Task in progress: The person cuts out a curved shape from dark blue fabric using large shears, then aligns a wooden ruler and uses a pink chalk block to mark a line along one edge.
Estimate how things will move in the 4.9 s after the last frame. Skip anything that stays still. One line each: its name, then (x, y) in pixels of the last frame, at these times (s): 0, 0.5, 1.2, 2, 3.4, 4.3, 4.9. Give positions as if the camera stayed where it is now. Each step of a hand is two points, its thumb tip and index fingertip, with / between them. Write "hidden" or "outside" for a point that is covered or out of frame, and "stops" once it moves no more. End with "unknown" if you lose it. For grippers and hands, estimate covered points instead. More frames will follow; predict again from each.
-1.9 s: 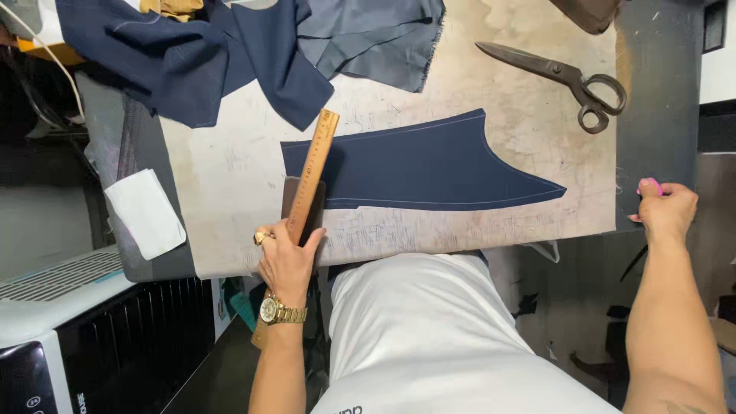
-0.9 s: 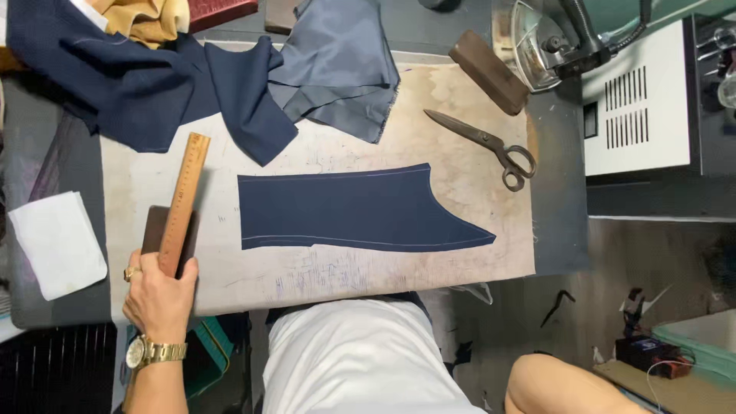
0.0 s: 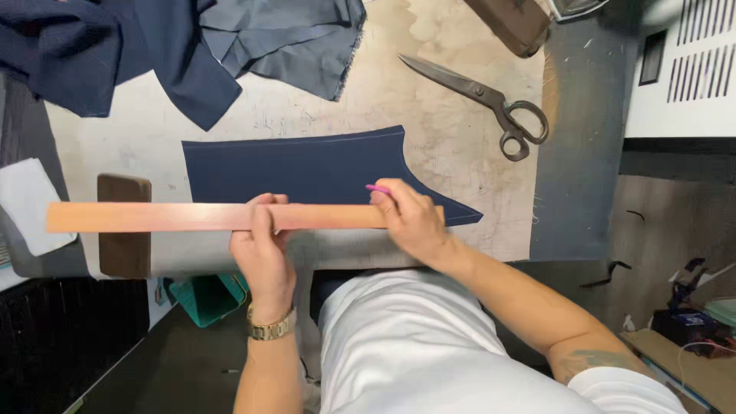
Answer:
wooden ruler: (245, 216) (291, 181) (300, 161) (301, 161) (304, 164) (296, 172) (300, 169)
pink chalk block: (378, 189) (413, 149) (433, 122) (434, 126) (434, 131) (414, 122) (411, 118)
left hand: (260, 207)/(268, 199) (301, 187)/(285, 185) (306, 177)/(296, 179) (310, 178)/(295, 176) (311, 183)/(296, 180) (311, 173)/(295, 175) (312, 168)/(298, 175)
right hand: (374, 193)/(372, 190) (406, 156)/(403, 147) (438, 126)/(425, 118) (438, 127)/(427, 127) (429, 129)/(430, 128) (420, 124)/(416, 114) (412, 119)/(414, 123)

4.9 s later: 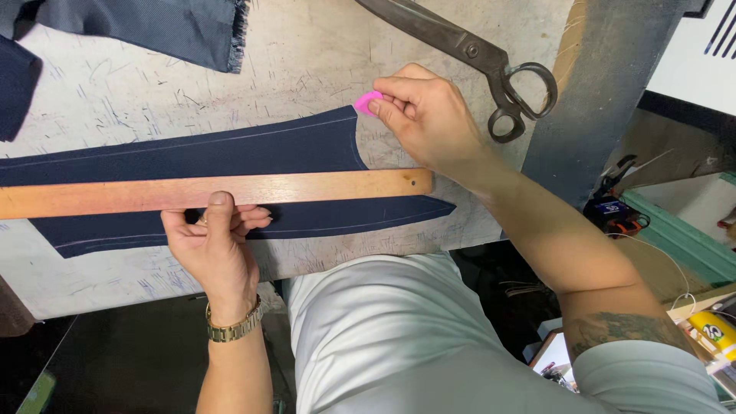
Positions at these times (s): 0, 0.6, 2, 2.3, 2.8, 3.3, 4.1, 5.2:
wooden ruler: (201, 192) (202, 191) (201, 191) (200, 179) (201, 166) (201, 160) (201, 159) (191, 161)
pink chalk block: (368, 102) (365, 106) (360, 114) (348, 111) (345, 101) (345, 101) (346, 100) (352, 109)
left hand: (220, 193)/(200, 198) (220, 193)/(201, 197) (221, 190)/(200, 193) (215, 177)/(198, 188) (204, 165)/(188, 178) (204, 158)/(189, 175) (203, 157)/(187, 177) (198, 158)/(187, 181)
right hand: (369, 106)/(372, 110) (365, 110)/(363, 105) (358, 120)/(352, 114) (348, 115)/(342, 112) (343, 104)/(341, 104) (343, 104)/(340, 104) (345, 104)/(341, 105) (357, 112)/(351, 110)

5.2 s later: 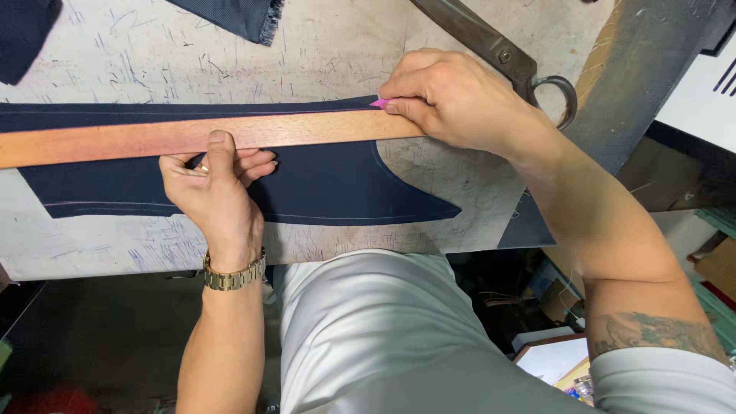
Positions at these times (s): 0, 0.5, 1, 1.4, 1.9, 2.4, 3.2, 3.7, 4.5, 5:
wooden ruler: (207, 135) (203, 135) (200, 135) (201, 137) (198, 137) (197, 137) (189, 137) (182, 134) (182, 135) (171, 137)
pink chalk block: (381, 102) (370, 104) (360, 106) (354, 108) (339, 110) (325, 107) (314, 107) (314, 107) (313, 107) (280, 110)
left hand: (216, 132)/(200, 155) (214, 132)/(199, 155) (214, 133)/(198, 155) (216, 134)/(200, 156) (215, 135)/(198, 155) (214, 134)/(198, 154) (210, 133)/(195, 152) (199, 131)/(184, 150) stops
right hand: (386, 105)/(379, 103) (376, 108)/(371, 104) (367, 108)/(362, 104) (359, 112)/(355, 106) (344, 113)/(339, 105) (329, 109)/(322, 103) (318, 109)/(314, 102) (319, 109)/(316, 103) (318, 109)/(315, 102) (284, 111)/(283, 105)

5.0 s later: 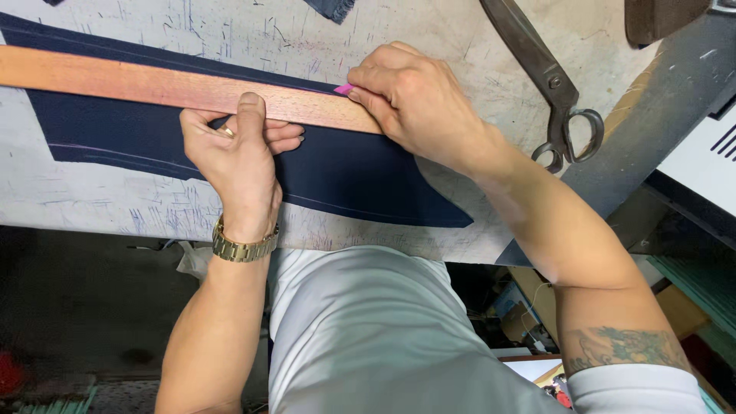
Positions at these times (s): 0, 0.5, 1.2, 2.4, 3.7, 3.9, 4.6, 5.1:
wooden ruler: (221, 94) (212, 91) (201, 89) (183, 86) (126, 75) (102, 71) (68, 63) (68, 66)
pink chalk block: (344, 89) (335, 87) (334, 87) (304, 82) (242, 71) (214, 65) (196, 60) (191, 61)
left hand: (250, 95)/(228, 109) (247, 94)/(226, 108) (233, 90)/(210, 102) (224, 88)/(204, 100) (215, 85)/(190, 101) (213, 85)/(191, 100) (183, 78)/(164, 95) (149, 72)/(129, 87)
right hand: (349, 90)/(346, 84) (337, 88)/(337, 80) (336, 89)/(338, 80) (307, 84)/(311, 77) (245, 73)/(249, 67) (218, 66)/(223, 63) (201, 63)/(209, 58) (194, 63)/(202, 58)

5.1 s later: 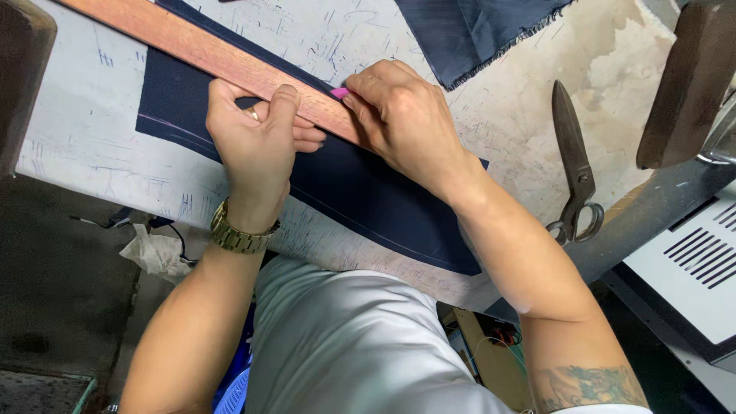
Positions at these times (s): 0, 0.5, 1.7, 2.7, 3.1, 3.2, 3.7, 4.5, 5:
wooden ruler: (221, 61) (219, 59) (183, 38) (185, 39) (186, 40) (184, 39) (159, 27) (154, 28) (134, 18)
pink chalk block: (340, 92) (340, 93) (290, 62) (291, 62) (292, 64) (290, 63) (236, 36) (214, 31) (181, 11)
left hand: (288, 86)/(261, 92) (285, 86)/(260, 90) (286, 83)/(259, 90) (263, 71)/(235, 81) (263, 73)/(237, 81) (263, 72)/(237, 81) (261, 72)/(237, 76) (259, 75)/(233, 76) (268, 76)/(239, 86)
right hand: (346, 95)/(347, 91) (345, 97)/(346, 92) (298, 66)/(298, 67) (299, 66)/(300, 65) (299, 69)/(298, 66) (295, 68)/(293, 67) (245, 43)/(252, 52) (222, 36)/(222, 40) outside/(189, 1)

